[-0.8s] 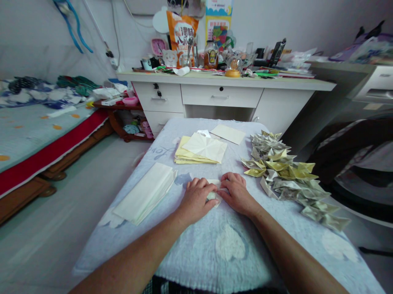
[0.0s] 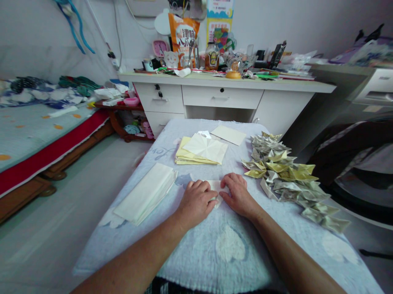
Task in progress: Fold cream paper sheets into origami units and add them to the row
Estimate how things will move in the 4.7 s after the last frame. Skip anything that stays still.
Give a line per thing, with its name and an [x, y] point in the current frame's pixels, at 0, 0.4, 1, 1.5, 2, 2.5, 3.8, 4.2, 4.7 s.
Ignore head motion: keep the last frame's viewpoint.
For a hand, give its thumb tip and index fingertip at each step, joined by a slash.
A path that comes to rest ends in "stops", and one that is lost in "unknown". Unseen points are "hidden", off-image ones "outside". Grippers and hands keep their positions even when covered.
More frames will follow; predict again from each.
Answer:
right hand: [223, 193]/[222, 188] [222, 192]/[220, 190] [222, 192]/[220, 191] [221, 192]/[220, 191] [221, 193]/[220, 191] [217, 197]/[218, 185] [212, 201]/[217, 174] [213, 202]/[219, 173] [225, 194]/[220, 172]

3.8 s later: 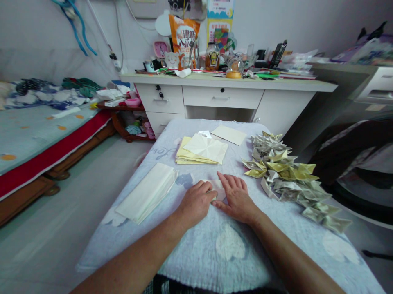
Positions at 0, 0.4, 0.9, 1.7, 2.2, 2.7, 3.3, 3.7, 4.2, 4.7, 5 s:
folded cream paper sheet: [219, 190] [219, 190] [219, 190] [220, 190] [216, 190] [217, 191] [215, 191] [214, 190] [214, 187] stops
left hand: [214, 199]/[216, 199] [215, 199]/[214, 201] [214, 199]/[216, 198] [214, 200]/[216, 199] [214, 199]/[210, 183] [213, 200]/[211, 190] [208, 193]/[209, 181] [206, 188]/[206, 179] [206, 182]/[205, 177] [213, 185]/[213, 179] [212, 184]/[214, 181]
right hand: [213, 201]/[217, 173] [214, 201]/[219, 172] [225, 193]/[220, 171] [233, 185]/[223, 172] [218, 197]/[221, 173] [219, 198]/[220, 174] [220, 196]/[221, 173] [220, 193]/[223, 170] [223, 189]/[225, 168] [224, 188]/[224, 190] [224, 186]/[222, 182]

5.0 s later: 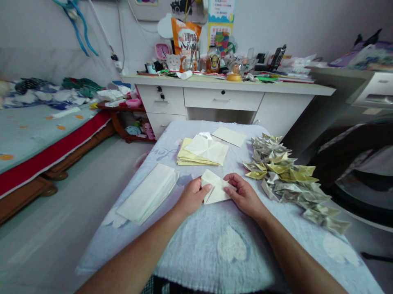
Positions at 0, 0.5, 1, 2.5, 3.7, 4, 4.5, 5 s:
folded cream paper sheet: [214, 187] [212, 185] [212, 184] [213, 198] [217, 200] stops
left hand: [213, 186]/[215, 183] [206, 182]/[202, 171] [206, 182]/[202, 175] [209, 187]/[211, 178] [213, 196]/[216, 194] [223, 207]/[217, 196] [213, 199]/[217, 200] [214, 196]/[210, 199]
right hand: [225, 188]/[223, 184] [223, 203]/[215, 182] [225, 199]/[215, 190] [230, 195]/[227, 194] [233, 201]/[219, 191] [227, 194]/[222, 194] [227, 191]/[226, 195] [226, 189]/[225, 192]

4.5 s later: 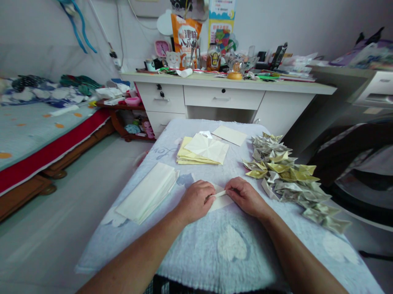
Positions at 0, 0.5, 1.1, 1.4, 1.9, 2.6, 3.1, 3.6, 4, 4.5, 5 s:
left hand: [214, 198]/[217, 199] [214, 196]/[210, 199] [207, 194]/[207, 193] [207, 197]/[213, 199] [216, 196]/[212, 196] [213, 196]/[208, 193] [211, 195]/[206, 196] [208, 195]/[215, 182] [207, 199]/[219, 199] [213, 196]/[213, 198] [210, 199]/[209, 194]
right hand: [227, 191]/[226, 194] [226, 188]/[225, 191] [227, 189]/[224, 185] [225, 190]/[222, 190] [217, 192]/[222, 189] [215, 192]/[222, 187] [215, 193]/[222, 187] [224, 191]/[220, 177] [228, 190]/[221, 175] [232, 189]/[224, 175] [232, 189]/[225, 173]

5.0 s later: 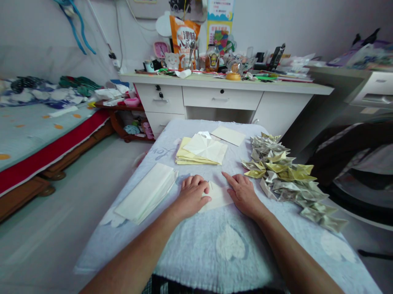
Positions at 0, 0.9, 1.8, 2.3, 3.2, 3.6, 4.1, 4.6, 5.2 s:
folded cream paper sheet: [216, 197] [213, 198] [214, 200] [216, 189] [224, 184] [221, 187] [215, 189] [215, 189] [214, 186]
left hand: [209, 199]/[208, 194] [201, 201]/[211, 180] [208, 197]/[215, 176] [211, 185]/[208, 183] [217, 198]/[217, 172] [209, 193]/[216, 190] [202, 197]/[210, 195] [206, 199]/[208, 199] [209, 195]/[205, 201]
right hand: [231, 189]/[223, 173] [225, 192]/[227, 186] [225, 192]/[225, 188] [225, 184]/[234, 164] [230, 187]/[230, 186] [231, 190]/[226, 183] [232, 193]/[225, 191] [231, 194]/[221, 190] [225, 185]/[223, 187]

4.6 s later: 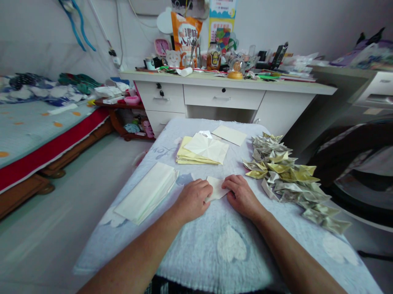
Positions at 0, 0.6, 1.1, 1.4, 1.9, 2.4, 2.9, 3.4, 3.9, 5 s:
left hand: [207, 200]/[209, 199] [210, 196]/[206, 201] [209, 193]/[207, 195] [208, 190]/[207, 193] [207, 190]/[205, 193] stops
right hand: [232, 194]/[222, 190] [226, 185]/[223, 187] [225, 183]/[224, 186] [226, 182]/[225, 183] stops

